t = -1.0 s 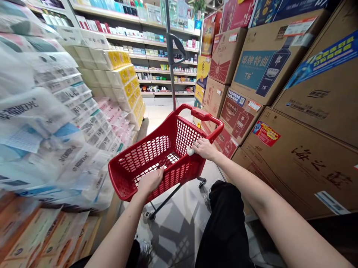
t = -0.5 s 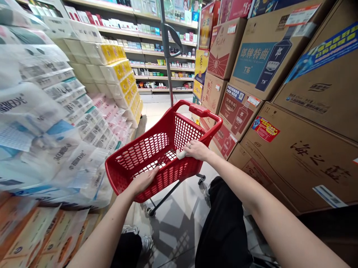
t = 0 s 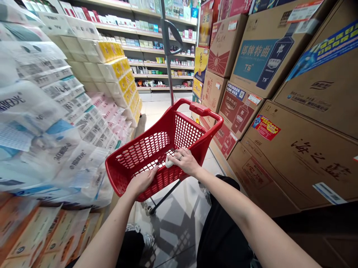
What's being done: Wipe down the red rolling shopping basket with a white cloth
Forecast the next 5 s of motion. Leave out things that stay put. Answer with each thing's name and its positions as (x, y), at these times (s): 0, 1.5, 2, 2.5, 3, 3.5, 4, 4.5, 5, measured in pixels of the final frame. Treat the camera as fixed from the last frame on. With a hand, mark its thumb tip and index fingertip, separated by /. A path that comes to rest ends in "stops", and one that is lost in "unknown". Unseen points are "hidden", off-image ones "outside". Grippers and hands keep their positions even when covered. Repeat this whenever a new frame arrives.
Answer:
white cloth: (169, 162) (177, 162) (196, 146) (194, 147) (169, 168) (198, 144) (195, 147) (169, 167) (195, 145)
right hand: (176, 161)/(168, 157) (177, 161)/(176, 152) (197, 145)/(195, 143) (196, 144)/(197, 144) (172, 163)/(174, 162) (200, 141)/(198, 141) (196, 144)/(197, 143) (173, 162)/(175, 162) (197, 143)/(197, 143)

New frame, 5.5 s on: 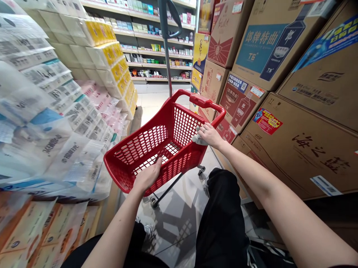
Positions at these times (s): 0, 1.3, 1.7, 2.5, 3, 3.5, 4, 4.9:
red rolling shopping basket: (164, 144) (164, 144) (165, 144) (165, 141) (168, 141) stops
white cloth: (197, 138) (171, 160) (192, 144) (187, 144) (165, 160) (185, 147) (186, 145) (176, 159)
left hand: (161, 160)/(162, 167) (156, 160)/(160, 161) (152, 159)/(159, 161) (160, 173)/(156, 176) (163, 170)/(162, 170) (170, 169)/(166, 174) (170, 170)/(166, 174) (171, 168)/(167, 170)
right hand: (199, 136)/(198, 135) (173, 158)/(174, 155) (192, 144)/(192, 141) (189, 142)/(188, 142) (166, 169)/(166, 165) (186, 148)/(185, 146) (188, 147)/(184, 142) (178, 158)/(174, 156)

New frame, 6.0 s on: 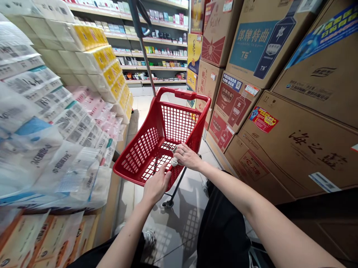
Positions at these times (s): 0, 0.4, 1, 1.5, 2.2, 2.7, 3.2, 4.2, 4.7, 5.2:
red rolling shopping basket: (164, 142) (164, 143) (165, 143) (167, 142) (160, 142) (154, 146) (153, 145) (162, 143) (162, 140) (164, 138)
white cloth: (175, 161) (176, 161) (185, 147) (191, 145) (190, 153) (184, 148) (187, 156) (190, 145) (194, 152) (196, 148)
left hand: (169, 171)/(168, 164) (147, 176)/(143, 183) (159, 176)/(157, 182) (171, 176)/(167, 183) (182, 174)/(180, 178) (178, 177)/(175, 182) (177, 176)/(174, 182) (171, 179)/(164, 191) (171, 176)/(167, 184) (173, 170)/(170, 179)
right hand: (176, 161)/(174, 157) (174, 162)/(174, 158) (177, 163)/(180, 153) (187, 158)/(192, 145) (194, 154)/(194, 152) (187, 149)/(188, 148) (189, 157)/(190, 156) (192, 145)/(194, 144) (197, 152)/(197, 150) (195, 150)/(196, 143)

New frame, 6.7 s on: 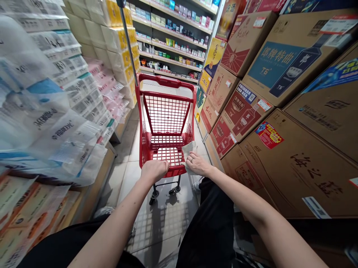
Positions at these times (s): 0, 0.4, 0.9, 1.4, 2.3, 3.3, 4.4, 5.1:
white cloth: (189, 151) (191, 153) (194, 153) (192, 157) (196, 157) (195, 161) (195, 155) (199, 150)
left hand: (167, 163)/(162, 170) (167, 165)/(163, 171) (163, 160)/(155, 169) (163, 160)/(157, 167) (170, 163)/(165, 171) (180, 163)/(173, 172) (180, 161)/(174, 169) (182, 163)/(177, 170)
right hand: (187, 165)/(187, 164) (181, 167)/(184, 166) (184, 167)/(188, 166) (176, 168)/(178, 167) (177, 161)/(180, 164) (186, 152)/(189, 158) (198, 152)/(206, 147) (199, 140)/(203, 136)

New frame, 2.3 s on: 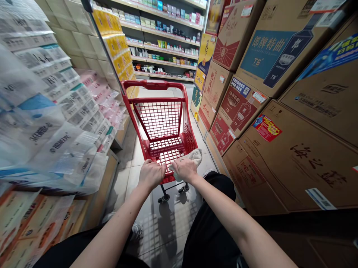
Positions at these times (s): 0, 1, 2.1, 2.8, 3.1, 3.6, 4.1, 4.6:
red rolling shopping basket: (162, 134) (161, 132) (152, 132) (151, 132) (152, 132) stops
white cloth: (192, 158) (192, 161) (192, 156) (195, 150) (192, 153) (183, 168) (188, 159) (173, 171)
left hand: (165, 166)/(162, 174) (175, 165)/(170, 174) (175, 163)/(170, 172) (177, 165)/(173, 172) (175, 164)/(170, 172) (172, 163)/(168, 172) (169, 164)/(165, 172) (168, 163)/(164, 171)
right hand: (173, 164)/(177, 165) (182, 153)/(186, 159) (194, 152)/(202, 146) (193, 140)/(199, 135) (190, 157)/(189, 154) (184, 164)/(182, 163) (192, 159)/(189, 157) (174, 169)/(174, 164)

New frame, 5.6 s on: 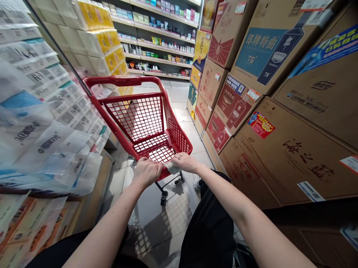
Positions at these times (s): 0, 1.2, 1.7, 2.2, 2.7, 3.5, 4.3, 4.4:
red rolling shopping basket: (145, 130) (155, 130) (155, 130) (156, 130) (157, 128) (154, 126) (146, 126) (144, 126)
white cloth: (172, 167) (177, 165) (177, 163) (176, 168) (182, 159) (189, 159) (186, 156) (185, 156)
left hand: (161, 164)/(157, 171) (168, 162)/(162, 171) (169, 161)/(163, 171) (170, 162)/(165, 171) (178, 165)/(173, 170) (173, 165)/(169, 160) (177, 164)/(173, 161) (177, 163)/(173, 161)
right hand: (175, 165)/(174, 161) (175, 155)/(178, 158) (175, 154)/(177, 158) (176, 156)/(178, 160) (177, 147)/(183, 153) (190, 150)/(190, 154) (183, 144)/(187, 151) (184, 144)/(187, 151)

